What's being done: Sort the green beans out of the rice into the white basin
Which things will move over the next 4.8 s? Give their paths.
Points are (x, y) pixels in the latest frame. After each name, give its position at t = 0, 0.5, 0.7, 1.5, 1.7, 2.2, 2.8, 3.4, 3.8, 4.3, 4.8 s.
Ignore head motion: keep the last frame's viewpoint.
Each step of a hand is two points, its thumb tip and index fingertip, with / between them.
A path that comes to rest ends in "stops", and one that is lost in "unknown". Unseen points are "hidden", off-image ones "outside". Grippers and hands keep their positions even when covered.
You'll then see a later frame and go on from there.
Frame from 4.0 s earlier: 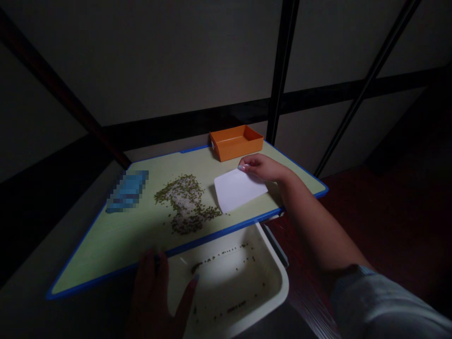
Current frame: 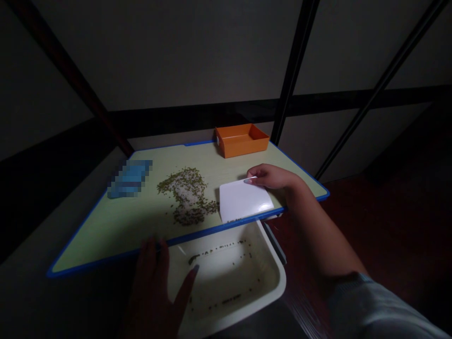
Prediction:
white plastic scraper: (244, 200) (239, 193) (246, 176) (242, 187) (242, 187) (246, 184) (237, 231) (236, 222) (237, 205) (251, 187) (245, 203)
right hand: (245, 184)/(253, 186) (243, 175)/(251, 180) (254, 156)/(262, 164) (244, 167)/(253, 173) (244, 167)/(253, 174) (259, 166)/(265, 176) (262, 248)/(251, 238) (260, 238)/(248, 233) (257, 217)/(247, 215) (270, 199)/(260, 193) (264, 203)/(255, 206)

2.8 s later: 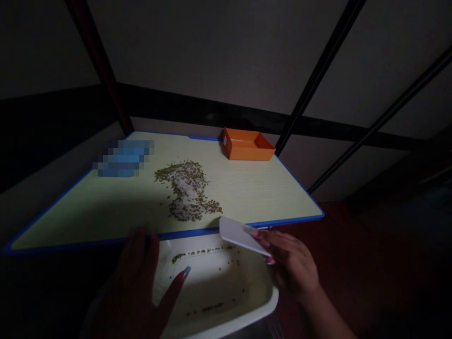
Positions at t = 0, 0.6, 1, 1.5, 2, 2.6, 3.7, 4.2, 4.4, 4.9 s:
white plastic scraper: (243, 235) (240, 226) (241, 209) (257, 193) (251, 208) (255, 208) (252, 209) (253, 210) (254, 212) (256, 214)
right hand: (268, 258)/(258, 246) (263, 247)/(253, 239) (260, 225)/(250, 221) (274, 209)/(265, 202) (270, 212)/(261, 214) (272, 213)/(266, 216) (269, 212)/(263, 214) (269, 213)/(263, 216) (270, 214)/(263, 216) (273, 217)/(266, 218)

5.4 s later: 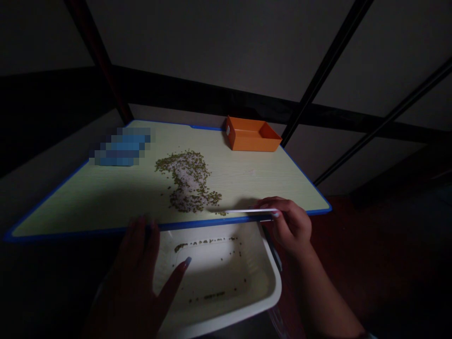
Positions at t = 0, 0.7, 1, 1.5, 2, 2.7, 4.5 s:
white plastic scraper: (249, 211) (234, 200) (230, 197) (230, 203) (263, 184) (234, 227) (259, 199)
right hand: (270, 213)/(264, 215) (252, 183)/(252, 192) (246, 177)/(249, 187) (248, 184)/(249, 194) (287, 174)/(284, 183) (261, 245)/(250, 239) (276, 214)/(271, 208)

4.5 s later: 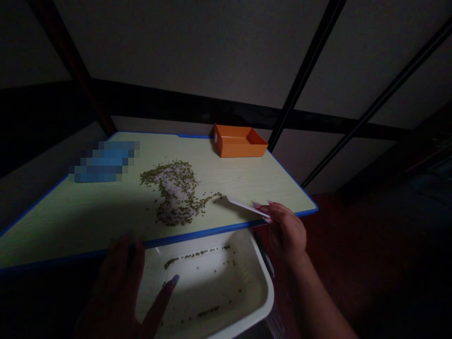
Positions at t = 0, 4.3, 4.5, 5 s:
white plastic scraper: (248, 207) (241, 183) (241, 183) (233, 188)
right hand: (265, 221)/(259, 215) (255, 195)/(247, 189) (255, 196)/(248, 190) (249, 194)/(241, 193)

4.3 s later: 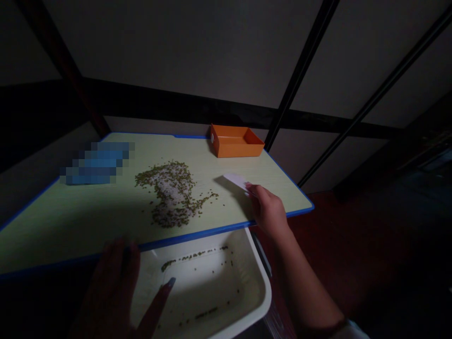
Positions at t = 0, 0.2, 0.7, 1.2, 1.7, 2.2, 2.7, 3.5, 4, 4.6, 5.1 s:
white plastic scraper: (238, 184) (238, 184) (230, 188) (231, 197) (235, 212) (254, 188) (245, 194) (246, 201) (246, 203) (244, 207) (251, 194)
right hand: (251, 195)/(244, 189) (251, 196)/(244, 190) (245, 194)/(237, 194) (247, 196)/(239, 197) (258, 208)/(251, 212) (270, 174)/(269, 178) (256, 179)/(255, 183) (256, 184)/(253, 187) (255, 185)/(252, 189) (252, 187)/(249, 192) (263, 181)/(261, 185)

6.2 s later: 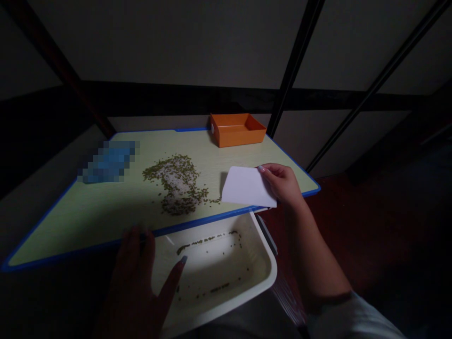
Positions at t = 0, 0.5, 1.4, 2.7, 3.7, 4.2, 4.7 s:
white plastic scraper: (248, 186) (249, 185) (247, 183) (249, 188) (244, 186) (244, 182) (252, 175)
right hand: (258, 169)/(256, 173) (261, 167)/(260, 173) (258, 166)/(258, 172) (260, 171)/(258, 174) (255, 170)/(251, 173) (256, 168)/(253, 171) (268, 163)/(265, 166)

